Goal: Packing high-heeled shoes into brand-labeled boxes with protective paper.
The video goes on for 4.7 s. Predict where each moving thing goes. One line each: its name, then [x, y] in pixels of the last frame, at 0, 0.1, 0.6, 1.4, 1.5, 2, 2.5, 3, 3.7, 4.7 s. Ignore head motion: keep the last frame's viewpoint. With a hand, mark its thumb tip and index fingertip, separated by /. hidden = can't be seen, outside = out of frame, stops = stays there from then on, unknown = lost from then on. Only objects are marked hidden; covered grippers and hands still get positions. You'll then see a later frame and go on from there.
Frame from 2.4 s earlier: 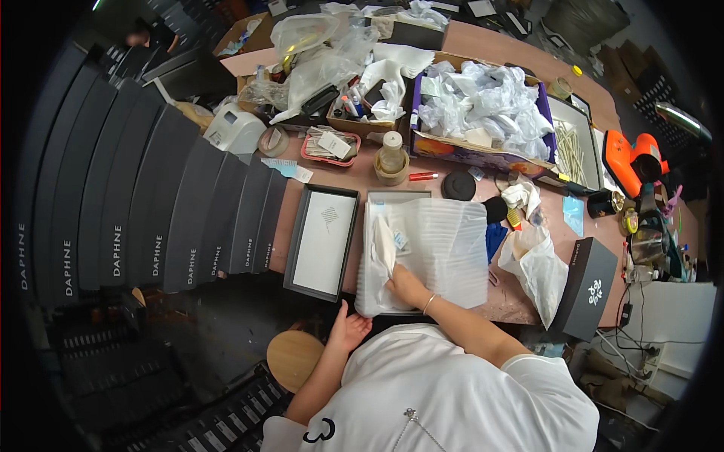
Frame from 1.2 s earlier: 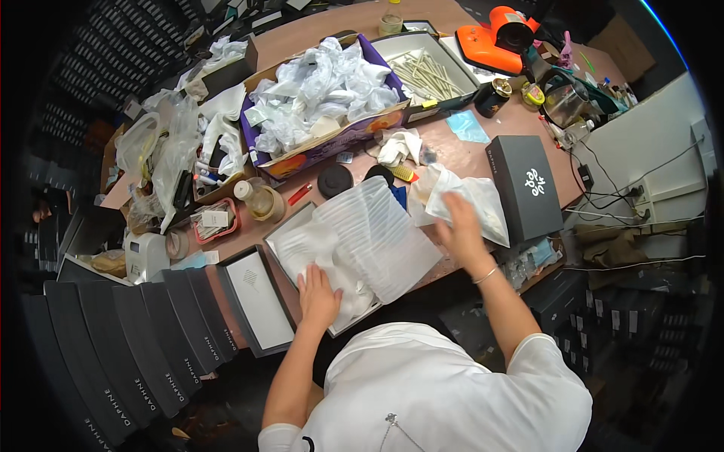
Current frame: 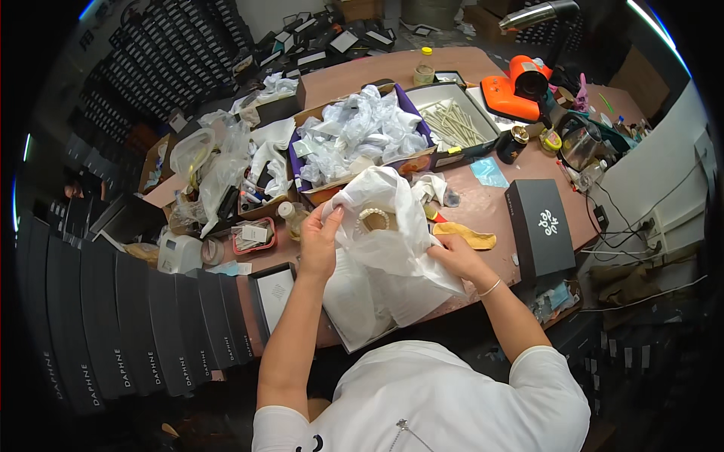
gray DAPHNE shoebox lid: [271, 296] [271, 296] [271, 296] [274, 312] [266, 310] [332, 286] [264, 308] [264, 320] [230, 297] [347, 285]
striped protective paper sheet: [419, 292] [419, 292] [419, 292] [343, 283] [336, 292] [328, 287] stops
shoe in white dust bag: [382, 226] [383, 231] [335, 270] hidden hidden hidden hidden hidden hidden hidden
small clear plastic piece: hidden hidden hidden [396, 265] [396, 265] [396, 265] [396, 271] [392, 301] hidden hidden
left hand: [338, 209]/[345, 199] [346, 226]/[349, 215] [335, 277]/[347, 271] [310, 334]/[301, 332] [296, 339]/[292, 339] [325, 333]/[329, 328] [259, 347]/[260, 331] [269, 338]/[262, 329] [255, 353]/[240, 328] [318, 306]/[328, 309]
right hand: [434, 250]/[427, 249] [435, 251]/[428, 248] [355, 308]/[354, 297] [357, 302]/[341, 271] [348, 317]/[327, 284] [374, 297]/[375, 279] [405, 270]/[401, 268] [392, 298]/[387, 301] [391, 301]/[386, 279] [355, 287]/[366, 273]

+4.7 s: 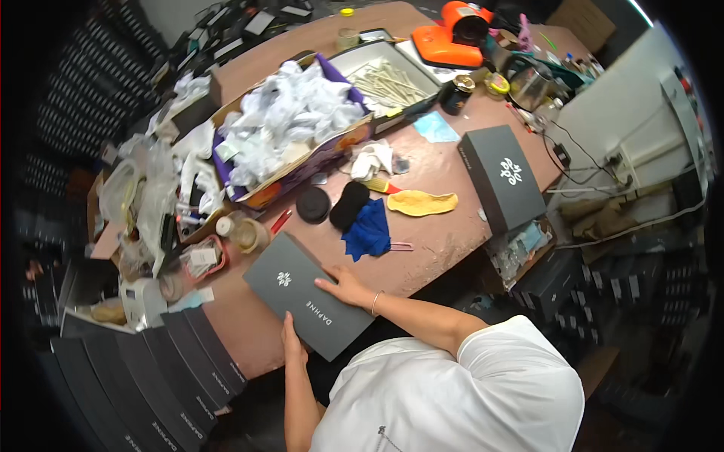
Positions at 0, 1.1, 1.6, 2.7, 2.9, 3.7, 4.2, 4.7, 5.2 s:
gray DAPHNE shoebox lid: [308, 294] [290, 313] [391, 225] [416, 252] [382, 253] [300, 308] stops
striped protective paper sheet: [286, 315] [286, 315] [286, 315] [288, 306] [296, 305] [267, 323] stops
dark shoebox lid with large white logo: [507, 174] [507, 174] [507, 174] [507, 174] [507, 174] [507, 174] [507, 174] [496, 178] [560, 119]
left hand: [287, 316]/[298, 314] [260, 339]/[280, 323] [339, 346]/[328, 339] [324, 315]/[285, 304] [298, 314]/[283, 302] [293, 343]/[299, 338] [284, 342]/[262, 338] [480, 207]/[469, 213] [491, 155]/[483, 152]
right hand: [318, 286]/[325, 266] [301, 281]/[306, 285] [467, 220]/[432, 211] [468, 267]/[445, 237] [435, 263]/[413, 234] [330, 311]/[331, 293] [349, 303]/[350, 282] [513, 191]/[513, 186] [587, 144]/[570, 138]

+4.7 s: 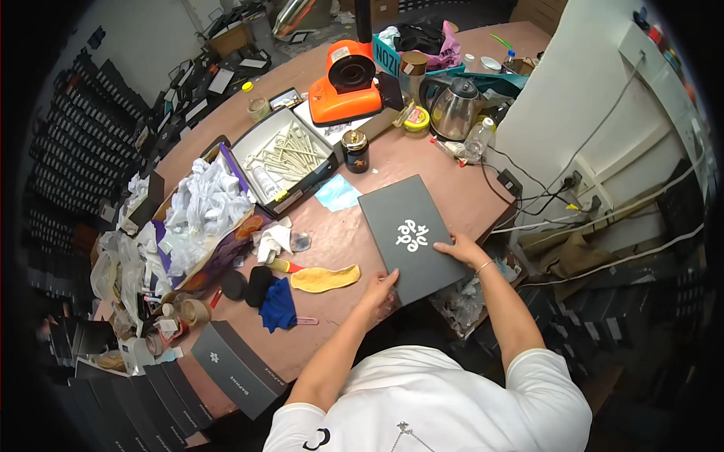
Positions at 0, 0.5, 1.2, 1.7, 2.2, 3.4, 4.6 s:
gray DAPHNE shoebox lid: [232, 368] [232, 368] [232, 368] [232, 368] [231, 369] [294, 288] [294, 288]
shoe in white dust bag: hidden hidden hidden hidden hidden [253, 337] [248, 354]
dark shoebox lid with large white logo: [412, 237] [482, 153] [412, 241] [443, 211] stops
small clear plastic piece: hidden [370, 251] [353, 279] [231, 368] hidden hidden hidden
left hand: [393, 272]/[388, 277] [373, 228]/[372, 221] [329, 264]/[350, 256] [236, 358]/[230, 356] [233, 387]/[241, 386] [250, 330]/[250, 337] [223, 361]/[221, 353]
right hand: [438, 246]/[446, 237] [526, 176]/[504, 172] [445, 242]/[441, 242] [358, 285]/[357, 266] [254, 369]/[267, 360] [244, 352]/[235, 330] [314, 357]/[316, 350]

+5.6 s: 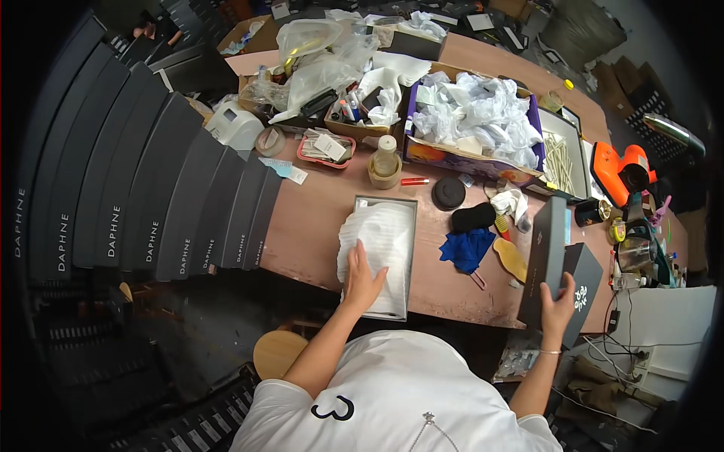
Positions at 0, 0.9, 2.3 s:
gray DAPHNE shoebox lid: [545, 262] [389, 256] [561, 282]
gray DAPHNE shoebox base: [380, 258] [386, 260] [545, 282]
left hand: [384, 267]/[357, 243] [363, 247]/[362, 253] [527, 303]/[517, 290]
right hand: [543, 287]/[558, 276] [413, 273]/[413, 275] [573, 310]/[585, 307]

